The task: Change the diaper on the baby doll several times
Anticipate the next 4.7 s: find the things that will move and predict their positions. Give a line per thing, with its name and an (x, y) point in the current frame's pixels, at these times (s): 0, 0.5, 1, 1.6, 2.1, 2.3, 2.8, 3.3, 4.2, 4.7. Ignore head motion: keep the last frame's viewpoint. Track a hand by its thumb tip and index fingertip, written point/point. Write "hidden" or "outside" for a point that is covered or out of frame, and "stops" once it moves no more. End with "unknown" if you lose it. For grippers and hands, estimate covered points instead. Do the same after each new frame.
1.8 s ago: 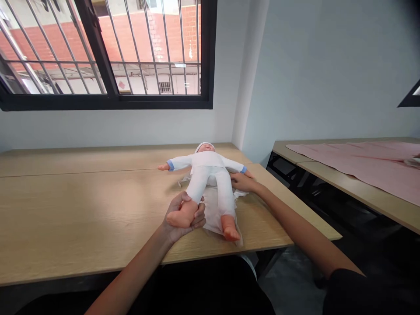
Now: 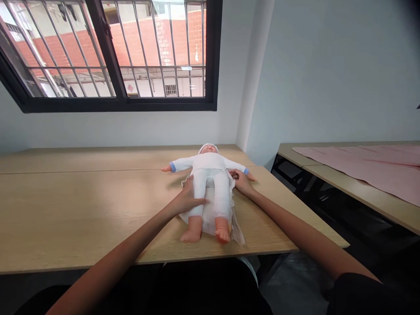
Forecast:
left hand: (210, 203)/(211, 183) (205, 176)/(208, 165) unknown
right hand: (228, 179)/(228, 174) (230, 181)/(229, 183) (232, 179)/(227, 179) (239, 176)/(236, 173) (239, 180)/(236, 175) (238, 178)/(237, 174) (244, 176)/(240, 170) (246, 174)/(241, 169) (247, 178)/(241, 173) (247, 185)/(240, 181)

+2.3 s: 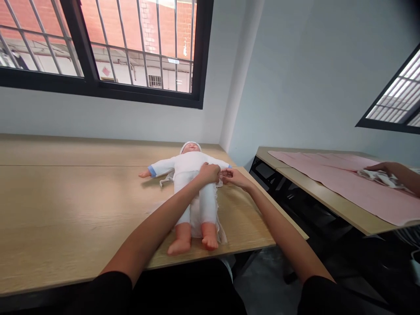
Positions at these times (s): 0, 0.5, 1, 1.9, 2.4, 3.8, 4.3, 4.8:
left hand: (216, 180)/(216, 180) (216, 177)/(218, 181) (214, 177)/(215, 180) (221, 193)/(218, 181) (225, 188)/(217, 183) (218, 186)/(218, 186) stops
right hand: (220, 179)/(219, 175) (225, 178)/(222, 171) (227, 176)/(223, 170) (228, 179)/(222, 174) (228, 186)/(221, 182) (226, 187)/(220, 185) (229, 184)/(223, 181) (225, 187)/(220, 183)

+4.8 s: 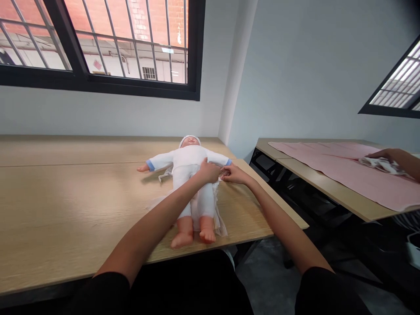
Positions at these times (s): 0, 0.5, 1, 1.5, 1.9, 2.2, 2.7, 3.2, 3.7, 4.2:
right hand: (224, 180)/(219, 176) (223, 177)/(219, 174) (223, 179)/(219, 177) (225, 176)/(220, 175) (222, 177)/(220, 176) (223, 176)/(220, 175) (221, 177)/(220, 176) (222, 177)/(221, 175) (224, 176)/(222, 174) (222, 169)/(218, 166)

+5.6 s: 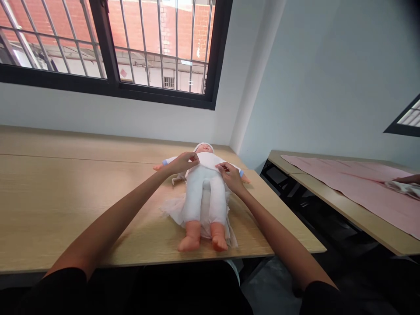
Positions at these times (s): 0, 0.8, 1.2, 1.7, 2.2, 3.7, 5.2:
left hand: (198, 163)/(195, 166) (205, 165)/(200, 169) (202, 166)/(193, 168) (200, 165)/(205, 167) (196, 166)/(204, 166) (191, 169)/(191, 168) (195, 167)/(196, 170)
right hand: (218, 166)/(215, 168) (216, 165)/(214, 170) (217, 166)/(217, 166) (218, 172)/(210, 169) (213, 172)/(208, 164) (221, 172)/(223, 172) (217, 168)/(213, 166)

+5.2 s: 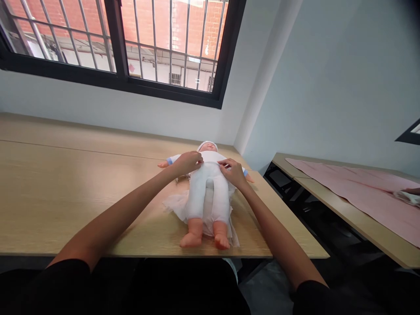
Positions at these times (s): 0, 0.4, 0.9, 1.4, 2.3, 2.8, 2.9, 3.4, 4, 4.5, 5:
left hand: (199, 165)/(200, 168) (196, 162)/(197, 166) (194, 162)/(201, 162) (201, 161)/(204, 163) (202, 163)/(206, 166) (204, 164)/(209, 162) (203, 162)/(207, 160) (206, 167)/(206, 167) (203, 168)/(203, 168) (208, 165)/(208, 168) (209, 166)/(208, 168)
right hand: (222, 166)/(217, 164) (221, 162)/(219, 163) (222, 164)/(220, 163) (222, 165)/(218, 163) (218, 163)/(215, 164) (219, 164)/(217, 164) (220, 164)/(219, 163) (216, 171)/(216, 169) (218, 170)/(216, 169) (217, 167)/(213, 165) (213, 168)/(212, 167)

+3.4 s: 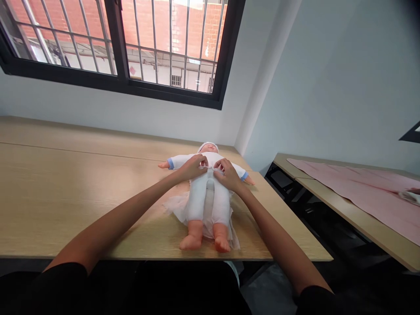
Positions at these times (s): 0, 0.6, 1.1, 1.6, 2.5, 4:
left hand: (206, 168)/(206, 168) (204, 169)/(203, 169) (208, 166)/(208, 169) (209, 167)/(208, 169) (206, 161)/(208, 158) (205, 166)/(204, 170)
right hand: (216, 172)/(216, 170) (218, 171)/(216, 170) (217, 168)/(213, 166) (213, 169)/(212, 169) (225, 163)/(221, 162) (223, 165)/(218, 167)

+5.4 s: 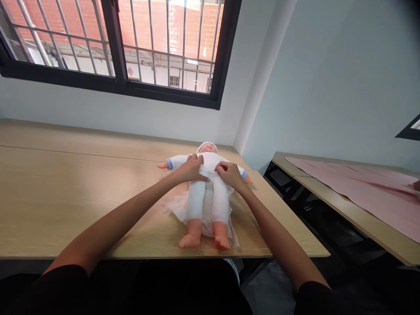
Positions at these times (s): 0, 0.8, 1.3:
left hand: (210, 182)/(206, 166) (203, 169)/(206, 173) (200, 176)/(196, 175)

